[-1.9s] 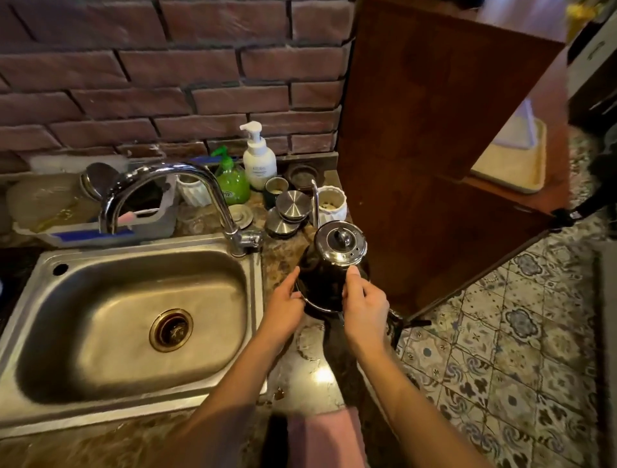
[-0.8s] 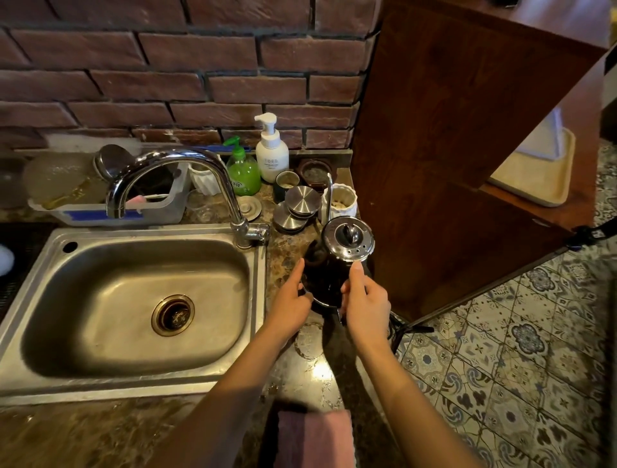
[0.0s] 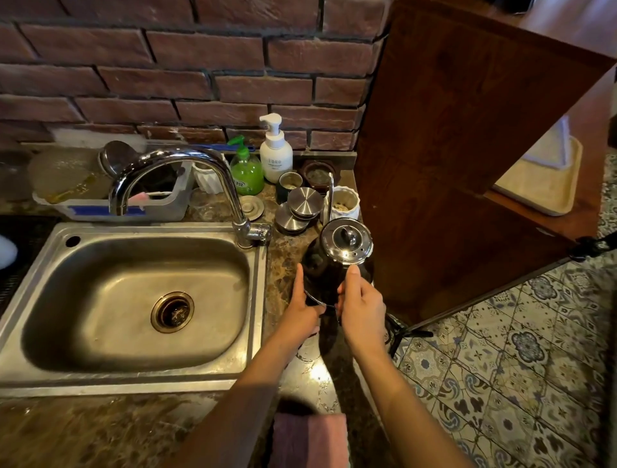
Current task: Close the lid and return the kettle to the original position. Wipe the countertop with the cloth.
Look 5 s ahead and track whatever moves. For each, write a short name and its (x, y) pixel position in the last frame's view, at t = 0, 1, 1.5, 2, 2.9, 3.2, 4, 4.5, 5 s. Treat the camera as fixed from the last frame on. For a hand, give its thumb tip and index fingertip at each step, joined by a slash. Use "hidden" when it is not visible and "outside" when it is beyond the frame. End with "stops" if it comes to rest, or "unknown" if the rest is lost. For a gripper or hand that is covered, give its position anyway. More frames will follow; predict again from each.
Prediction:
pink and green cloth: (310, 443) (310, 443) (310, 443) outside (186, 432) outside outside (147, 451) outside
left hand: (325, 307)/(298, 261) (321, 299)/(299, 271) (323, 312)/(305, 280) (273, 438)/(284, 415) outside outside outside outside outside
right hand: (354, 264)/(335, 296) (351, 265)/(334, 297) (349, 267)/(330, 292) (303, 460)/(326, 413) (154, 430)/(196, 393) outside/(88, 441) outside (119, 439)/(164, 404) outside/(70, 452)

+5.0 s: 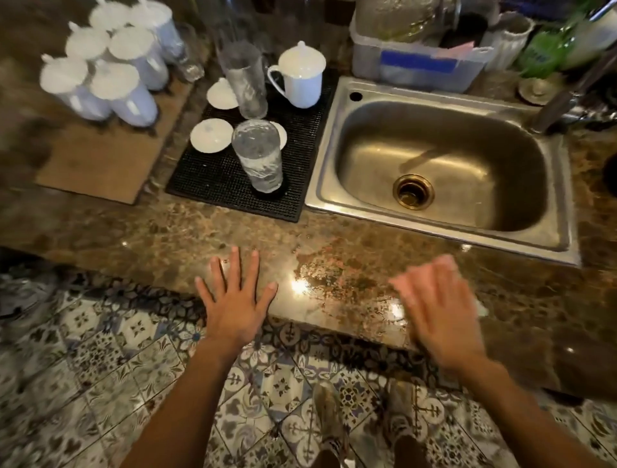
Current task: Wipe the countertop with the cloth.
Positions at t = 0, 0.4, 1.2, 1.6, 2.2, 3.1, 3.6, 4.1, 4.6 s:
pink and green cloth: (436, 290) (318, 251) (297, 266) (493, 296) (573, 347) outside outside outside outside
left hand: (272, 283)/(253, 251) (271, 282)/(251, 249) (267, 279)/(251, 249) (272, 280)/(256, 250) (407, 306)/(380, 269) outside outside outside outside
right hand: (413, 295)/(413, 268) (293, 264)/(295, 238) (272, 290)/(265, 258) (459, 280)/(484, 253) (526, 338)/(531, 305) outside outside outside outside

